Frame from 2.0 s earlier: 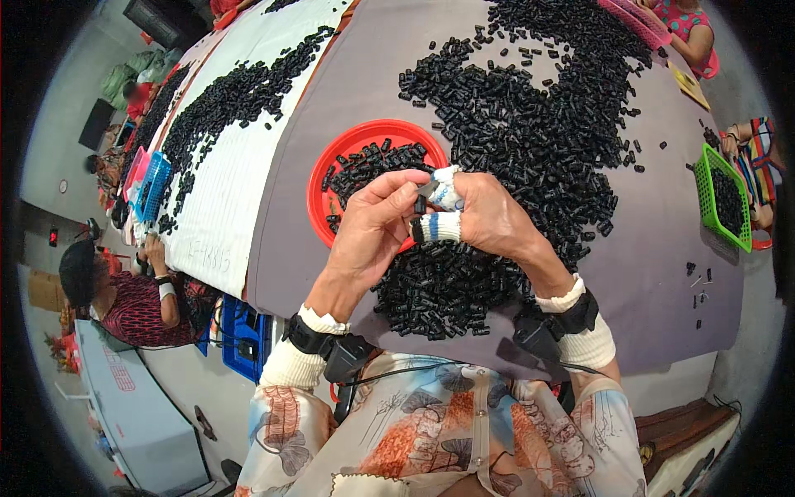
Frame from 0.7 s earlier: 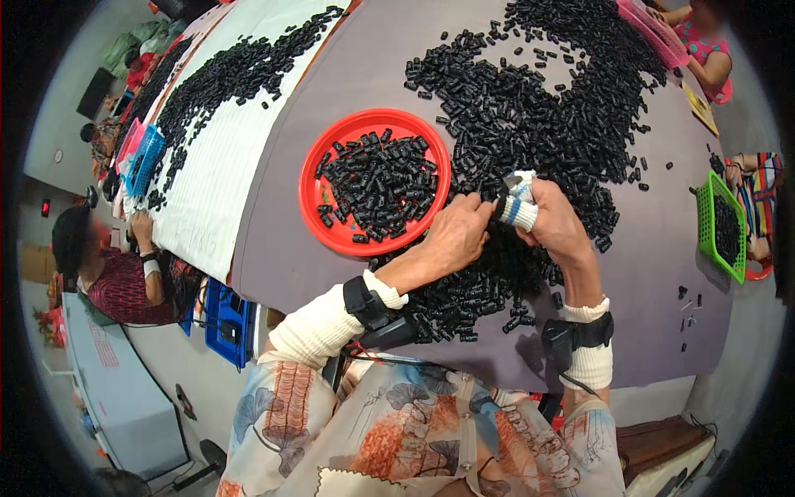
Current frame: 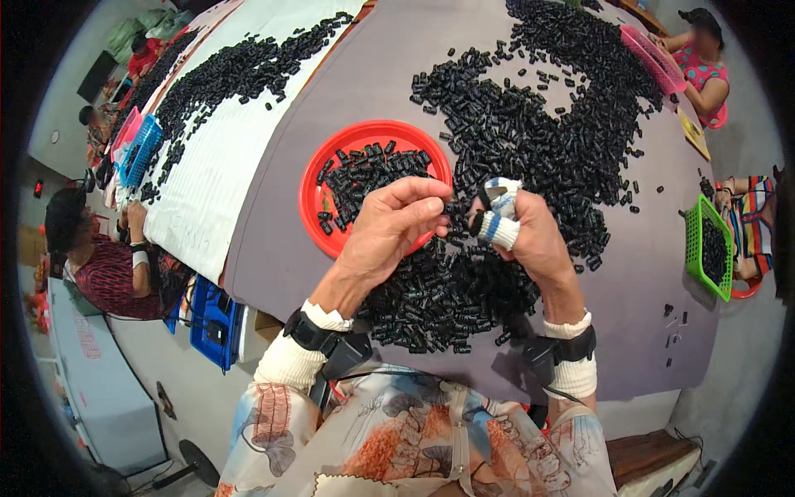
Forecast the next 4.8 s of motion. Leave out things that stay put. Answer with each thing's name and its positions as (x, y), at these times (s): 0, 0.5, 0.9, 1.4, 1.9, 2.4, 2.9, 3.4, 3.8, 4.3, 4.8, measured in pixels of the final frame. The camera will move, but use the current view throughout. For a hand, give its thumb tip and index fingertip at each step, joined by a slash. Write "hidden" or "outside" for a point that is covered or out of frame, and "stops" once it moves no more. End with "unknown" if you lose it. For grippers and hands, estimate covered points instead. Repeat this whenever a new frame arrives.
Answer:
small metal trimming blade: (493, 193) (483, 181) (485, 174) (466, 194) (455, 201) (454, 203) (452, 198) (465, 189) (478, 188) (476, 187) (452, 202)
left hand: (437, 203)/(446, 191) (431, 196)/(442, 182) (457, 216)/(473, 195) (436, 186)/(454, 180) (432, 193)/(448, 188) (435, 190)/(446, 189) (435, 189)/(447, 188) (438, 192)/(452, 183) (440, 188)/(452, 177) (436, 197)/(446, 178) (425, 206)/(444, 186)
right hand: (473, 219)/(477, 217) (460, 213)/(460, 197) (472, 204)/(469, 189) (451, 232)/(459, 221) (440, 239)/(449, 228) (436, 239)/(447, 229) (435, 236)/(444, 225) (448, 224)/(459, 210) (446, 219)/(461, 186) (447, 221)/(458, 186) (438, 241)/(451, 226)

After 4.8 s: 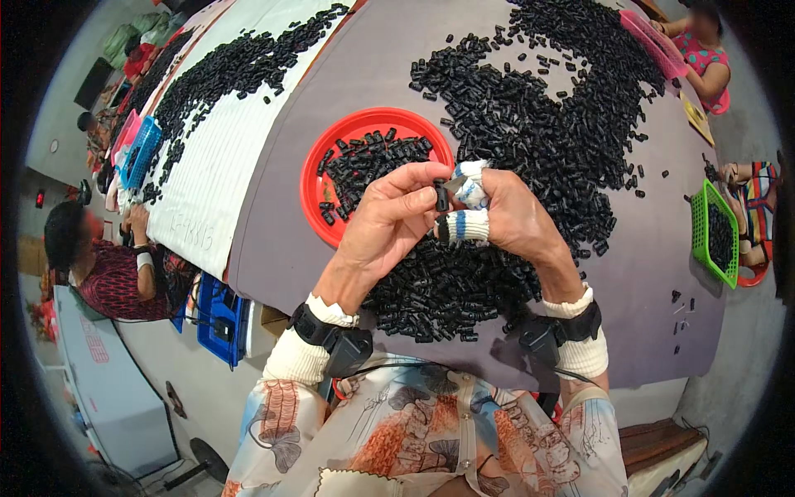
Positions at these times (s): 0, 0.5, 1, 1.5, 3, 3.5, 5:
small metal trimming blade: (455, 185) (456, 192) (456, 190) (458, 181) (481, 169) (489, 173) (480, 181)
small black plastic cylinder: (442, 198) (446, 203) (446, 205) (447, 194) (445, 194) (460, 193) (448, 199)
left hand: (427, 190)/(446, 168) (436, 192)/(451, 175) (440, 187)/(454, 175) (433, 180)/(450, 167) (435, 181)/(446, 167) (446, 184)/(458, 165) (434, 192)/(450, 172)
right hand: (441, 225)/(455, 210) (446, 229)/(459, 217) (442, 224)/(457, 215) (440, 221)/(456, 211) (456, 207)/(464, 166) (455, 216)/(454, 178) (446, 222)/(443, 185)

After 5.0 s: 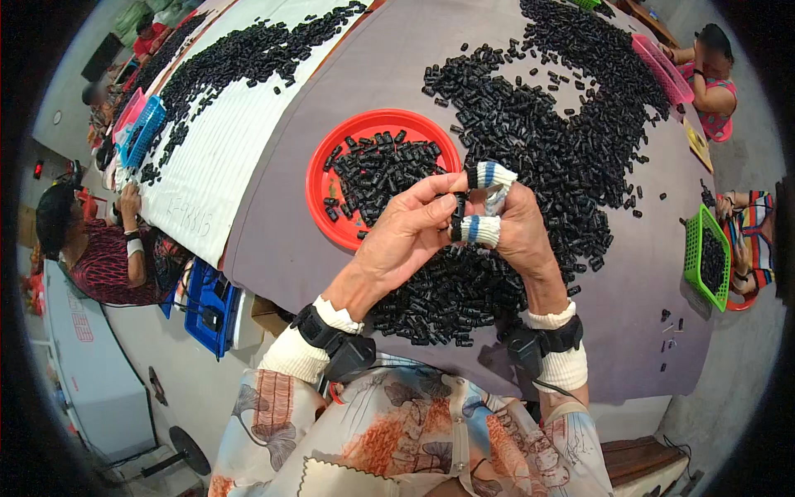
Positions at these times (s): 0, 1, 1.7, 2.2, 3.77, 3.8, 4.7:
small metal trimming blade: (492, 190) (469, 185) (454, 195) (523, 170) (495, 179) (495, 179) (467, 178)
small black plastic cylinder: (460, 205) (440, 195) (446, 207) hidden hidden hidden hidden
small black plastic cylinder: hidden hidden hidden hidden (480, 184) (480, 183) (451, 188)
left hand: (447, 197)/(463, 179) (428, 189)/(442, 171) (437, 191)/(450, 179) (401, 161)/(405, 147) (464, 202)/(470, 174) (463, 199)/(468, 172) (437, 182)/(460, 162)
right hand: (455, 227)/(456, 190) (445, 223)/(454, 196) (440, 230)/(456, 222) (512, 192)/(508, 194) (474, 209)/(476, 200) (473, 208)/(476, 199) (447, 223)/(461, 213)

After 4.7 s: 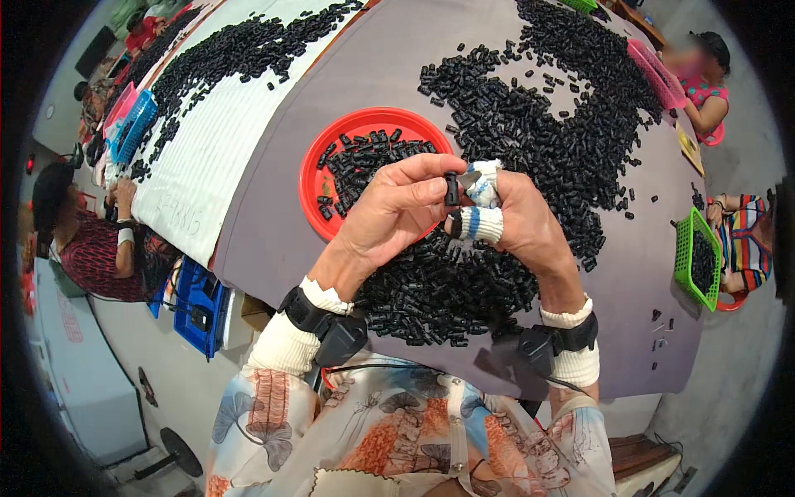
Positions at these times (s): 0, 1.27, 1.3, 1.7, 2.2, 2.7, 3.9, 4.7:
small metal trimming blade: (468, 179) (494, 173) (494, 174) (488, 178) (490, 180) (481, 189) (473, 196) (473, 191)
small black plastic cylinder: (452, 189) (461, 186) (461, 187) (465, 192) (465, 190) (459, 193) (462, 208) (462, 205)
left hand: (439, 183)/(461, 163) (446, 172)/(462, 164) (447, 171)/(462, 164) (455, 170)/(466, 169) (453, 173)/(467, 169) (449, 177)/(464, 173) (460, 181)/(472, 184) (455, 178)/(470, 181)
right hand: (448, 223)/(461, 214) (468, 205)/(475, 184) (469, 204)/(477, 183) (467, 207)/(473, 194) (467, 209)/(469, 202) (462, 220)/(461, 209) (457, 226)/(464, 225) (455, 230)/(460, 220)

